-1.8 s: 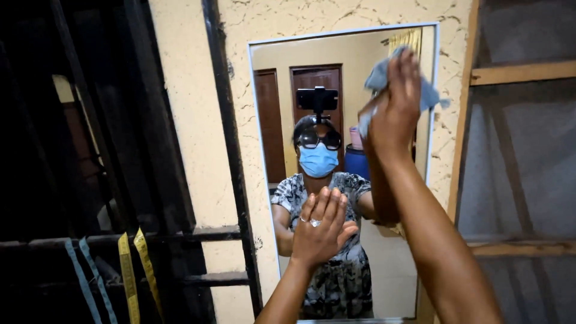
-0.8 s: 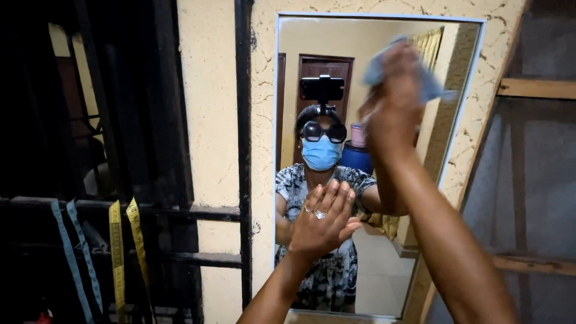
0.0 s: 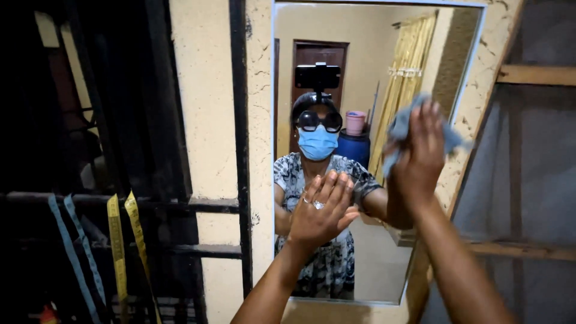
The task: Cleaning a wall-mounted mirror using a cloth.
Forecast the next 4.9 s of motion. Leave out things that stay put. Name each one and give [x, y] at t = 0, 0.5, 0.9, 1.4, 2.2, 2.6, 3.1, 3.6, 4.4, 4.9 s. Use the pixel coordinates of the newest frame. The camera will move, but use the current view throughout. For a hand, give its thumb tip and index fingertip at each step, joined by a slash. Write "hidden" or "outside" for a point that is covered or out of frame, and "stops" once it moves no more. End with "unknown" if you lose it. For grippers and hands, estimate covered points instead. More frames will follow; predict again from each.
blue-grey cloth: [421, 131] [426, 110] [410, 49] [328, 113] [344, 140] [377, 103] [390, 124] [382, 119] [332, 148] [385, 199]
left hand: [357, 212]/[350, 182] [359, 216]/[351, 183] [359, 215]/[352, 184] [354, 214]/[347, 193] [354, 218]/[342, 200] [357, 217]/[350, 188] [357, 216]/[349, 188] [358, 220]/[350, 191] [352, 226]/[347, 212] [354, 219]/[347, 189]
right hand: [417, 142]/[416, 110] [419, 120]/[424, 83] [396, 57]/[404, 17] [329, 129]/[297, 104] [331, 161]/[313, 141] [369, 117]/[356, 89] [372, 145]/[357, 127] [354, 152]/[339, 135] [330, 168]/[315, 154] [382, 212]/[367, 200]

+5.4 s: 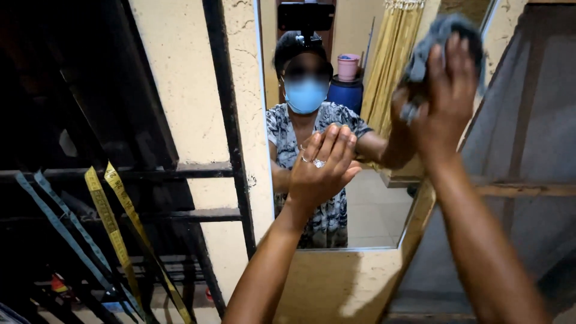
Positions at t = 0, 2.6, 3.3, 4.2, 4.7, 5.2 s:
blue-grey cloth: [443, 56] hidden [384, 208] [376, 194] [372, 187] [369, 220]
left hand: [360, 167]/[351, 135] [355, 165]/[346, 135] [355, 166]/[344, 136] [348, 162]/[346, 136] [339, 158]/[344, 134] [341, 156]/[347, 131]

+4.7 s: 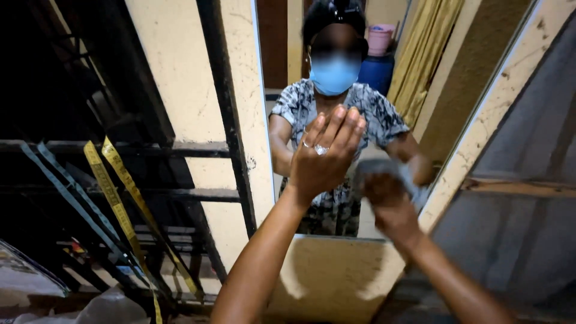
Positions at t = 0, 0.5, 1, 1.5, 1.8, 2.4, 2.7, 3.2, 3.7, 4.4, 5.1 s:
blue-grey cloth: [387, 178] [380, 212] outside outside [406, 130] [382, 182] [466, 3] outside [369, 205] [408, 99] [414, 1]
left hand: [352, 146]/[360, 118] [354, 143]/[364, 116] [353, 141]/[365, 114] [351, 140]/[358, 118] [348, 141]/[356, 119] [349, 140]/[355, 119] [354, 140]/[358, 121] [353, 139]/[356, 121] [358, 142]/[358, 123] [356, 145]/[360, 127] [357, 151]/[359, 135]
right hand: [376, 204]/[364, 184] [378, 232]/[355, 222] [451, 47]/[435, 22] [452, 7]/outside [382, 149]/[371, 136] [388, 210]/[372, 203] [443, 53]/[426, 34] [416, 30]/[398, 6] [362, 229]/[349, 219] [396, 138]/[381, 124] [392, 49]/[374, 16]

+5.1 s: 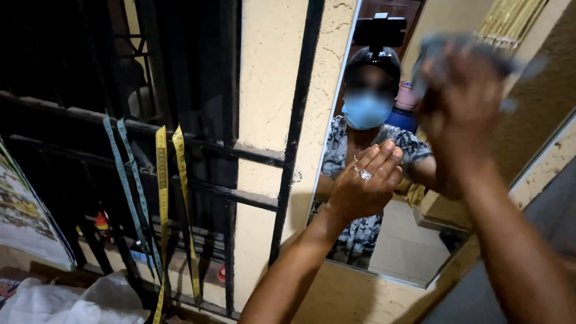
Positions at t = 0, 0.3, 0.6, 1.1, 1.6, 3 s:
blue-grey cloth: [464, 61] [415, 166] [395, 221] [392, 220] outside outside
left hand: [392, 180]/[396, 166] [388, 179]/[386, 164] [377, 175]/[383, 165] [371, 202]/[373, 179] [360, 240]/[359, 212] [349, 318]/[345, 293]
right hand: [437, 97]/[427, 68] [389, 185]/[385, 168] [375, 236]/[366, 218] [393, 245]/[377, 234] [506, 36]/[502, 7] [461, 14]/outside

